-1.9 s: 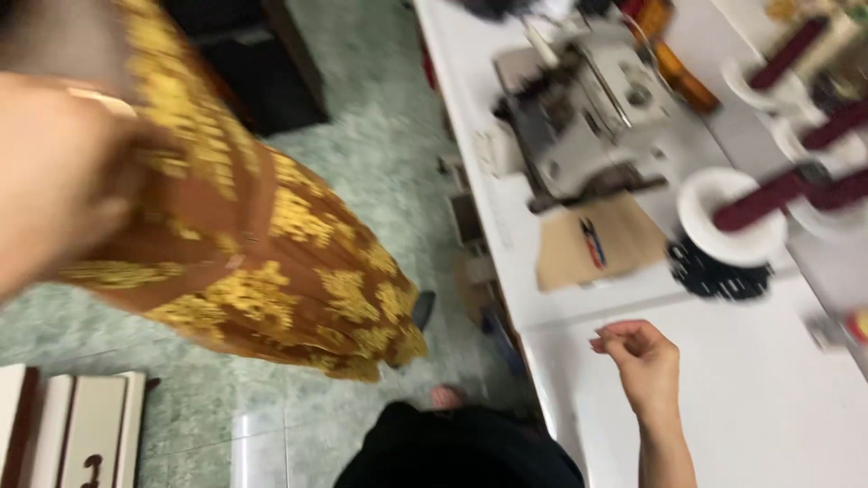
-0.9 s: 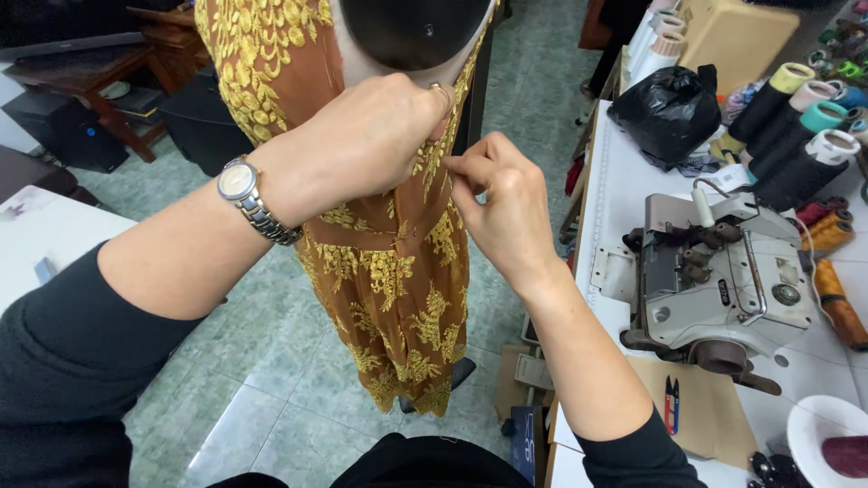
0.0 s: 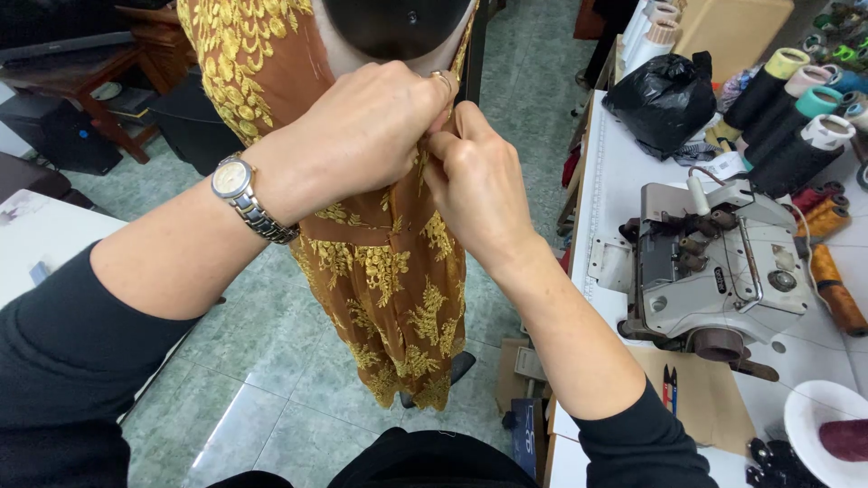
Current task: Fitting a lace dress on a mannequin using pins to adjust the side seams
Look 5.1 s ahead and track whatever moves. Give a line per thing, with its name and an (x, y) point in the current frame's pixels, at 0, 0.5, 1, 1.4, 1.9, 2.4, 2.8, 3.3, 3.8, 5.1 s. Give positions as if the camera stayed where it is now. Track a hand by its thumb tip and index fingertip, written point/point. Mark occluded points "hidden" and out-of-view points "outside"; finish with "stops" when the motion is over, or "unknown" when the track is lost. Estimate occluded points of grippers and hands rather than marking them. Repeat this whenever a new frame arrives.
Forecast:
left hand: (403, 128)/(422, 114) (393, 122)/(409, 126) (389, 126)/(406, 133) (401, 125)/(406, 129) (395, 129)/(407, 131) (392, 131)/(409, 132) (391, 130)/(411, 131) (398, 130)/(402, 132) (469, 209)/(462, 218) (414, 360)/(422, 354)
right hand: (436, 161)/(438, 156) (426, 144)/(423, 141) (428, 141)/(421, 140) (426, 140)/(418, 139) (422, 139)/(412, 136) (420, 145)/(411, 136) (427, 158)/(420, 124) (443, 158)/(436, 125) (543, 261)/(534, 259) outside

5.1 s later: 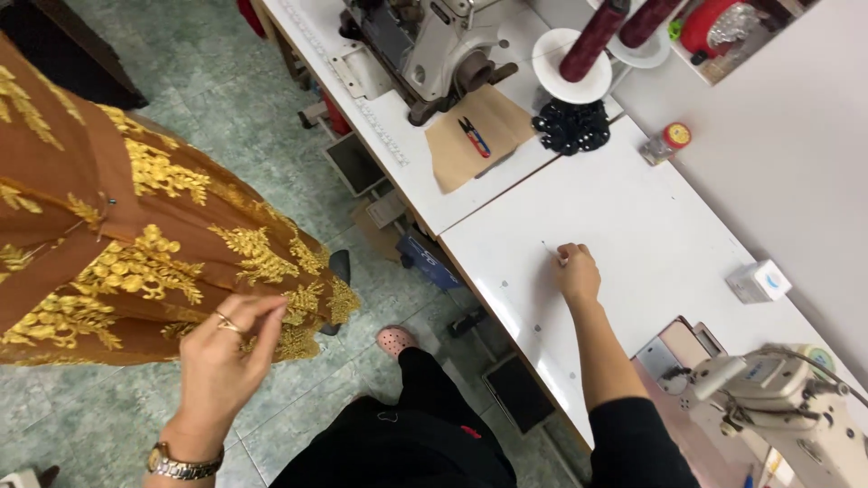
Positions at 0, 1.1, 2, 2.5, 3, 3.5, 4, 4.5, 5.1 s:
pale-headed straight pin: (551, 251) (477, 306) outside hidden hidden hidden hidden hidden hidden
left hand: (281, 313)/(283, 301) (273, 358)/(284, 342) outside unknown
right hand: (557, 260)/(558, 254) (471, 286)/(469, 289) outside unknown

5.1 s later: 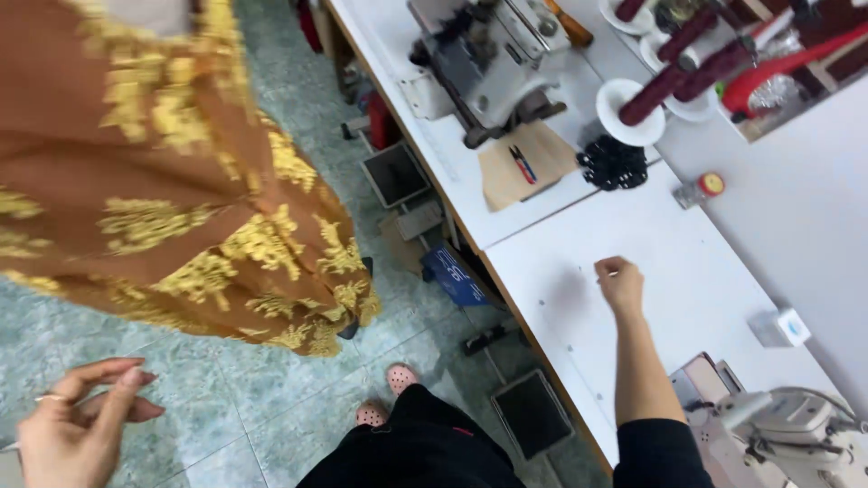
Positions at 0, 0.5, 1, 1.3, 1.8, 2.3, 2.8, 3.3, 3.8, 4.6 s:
left hand: (137, 375)/(137, 366) (313, 322)/(315, 311) (267, 334)/(272, 330) (185, 348)/(194, 340) outside outside unknown
right hand: (600, 267)/(595, 267) (585, 273)/(586, 274) (533, 246)/(532, 247) (405, 222)/(399, 210) outside unknown

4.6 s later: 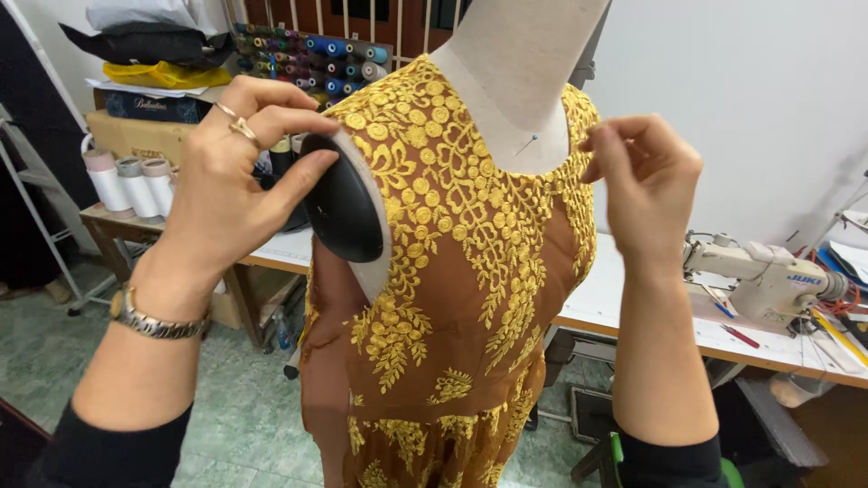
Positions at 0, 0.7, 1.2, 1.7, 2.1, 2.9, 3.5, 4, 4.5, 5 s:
brown dress with gold lace: (448, 339) (439, 341) (438, 340) (438, 347) (438, 341) (436, 342) (437, 342) (442, 341) (432, 348) (435, 347)
left hand: (328, 146)/(329, 117) (445, 62)/(419, 58) (427, 97)/(436, 95) (424, 99)/(422, 95) (408, 135)/(398, 82) (320, 162)/(327, 120) (324, 176)/(326, 166) (320, 82)/(357, 76) (308, 83)/(337, 74) (352, 102)/(406, 94)
right hand: (594, 128)/(589, 137) (561, 80)/(565, 78) (561, 83)/(567, 87) (559, 72)/(579, 73) (567, 74)/(561, 83) (572, 76)/(568, 89) (572, 80)/(575, 91) (577, 71)/(594, 74) (570, 68)/(576, 78) (587, 56)/(580, 71)

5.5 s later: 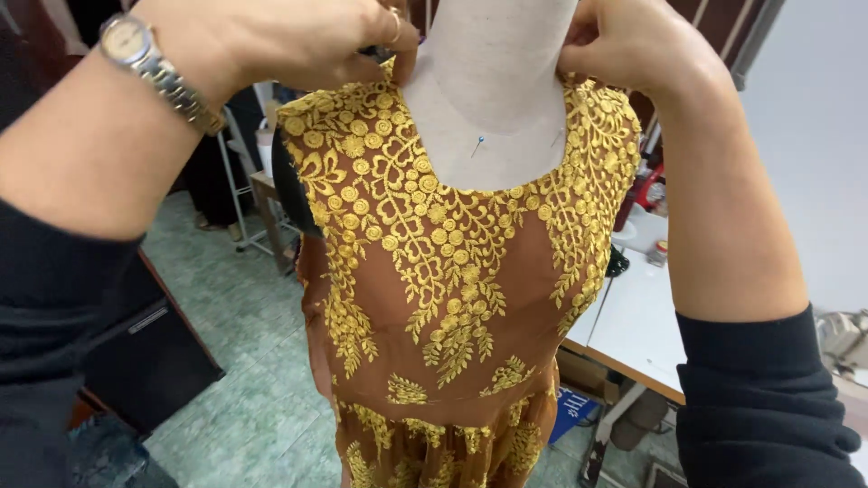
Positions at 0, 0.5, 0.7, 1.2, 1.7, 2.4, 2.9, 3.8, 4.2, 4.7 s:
brown dress with gold lace: (441, 346) (442, 344) (443, 347) (443, 354) (433, 374) (433, 374) (433, 374) (417, 396) (398, 401) (414, 442)
left hand: (377, 76)/(405, 68) (388, 71)/(391, 69) (353, 48)/(376, 59) (412, 108)/(401, 51) (330, 77)/(351, 93) (271, 304)/(280, 297) (299, 370)/(313, 366) (304, 339)/(332, 363) (264, 342)/(283, 350) (268, 296)/(270, 306)
right hand: (571, 69)/(571, 74) (569, 72)/(568, 84) (571, 69)/(575, 78) (598, 44)/(566, 54) (629, 92)/(610, 77) (364, 356)/(362, 370) (318, 396)/(312, 401) (309, 375)/(336, 379) (348, 385)/(347, 389) (335, 385)/(337, 391)

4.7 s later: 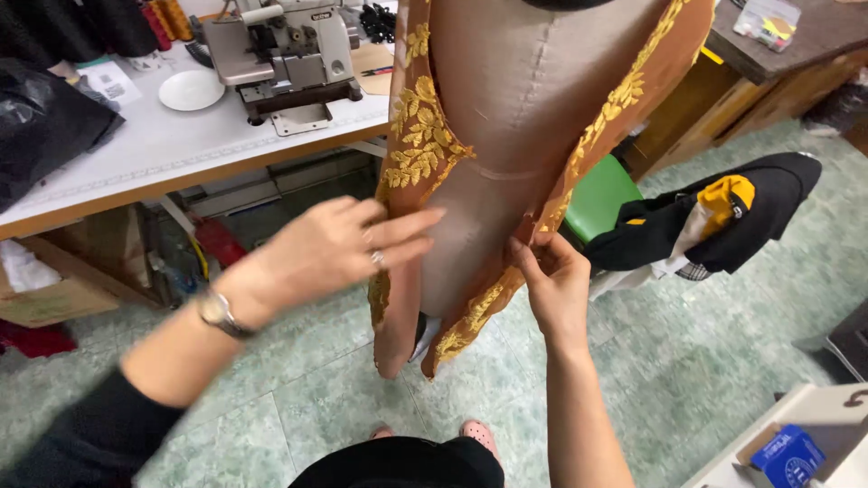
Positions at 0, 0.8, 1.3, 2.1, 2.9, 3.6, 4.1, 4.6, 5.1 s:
brown dress with gold lace: (522, 237) (501, 224) (485, 211) (481, 202) (480, 191) (480, 184) (476, 178) stops
left hand: (392, 239)/(417, 241) (480, 190)/(482, 192) (498, 181)/(489, 189) (488, 181)/(474, 194) (470, 205)/(455, 196) (456, 188)/(452, 195) (452, 186)/(425, 171) (470, 181)/(447, 153) (464, 196)/(424, 166)
right hand: (510, 242)/(516, 244) (525, 255)/(530, 256) (502, 216)/(496, 227) (499, 198)/(490, 208) (500, 183)/(486, 199) (504, 193)/(487, 172) (480, 206)/(480, 172) (479, 204)/(479, 172) (483, 198)/(479, 172)

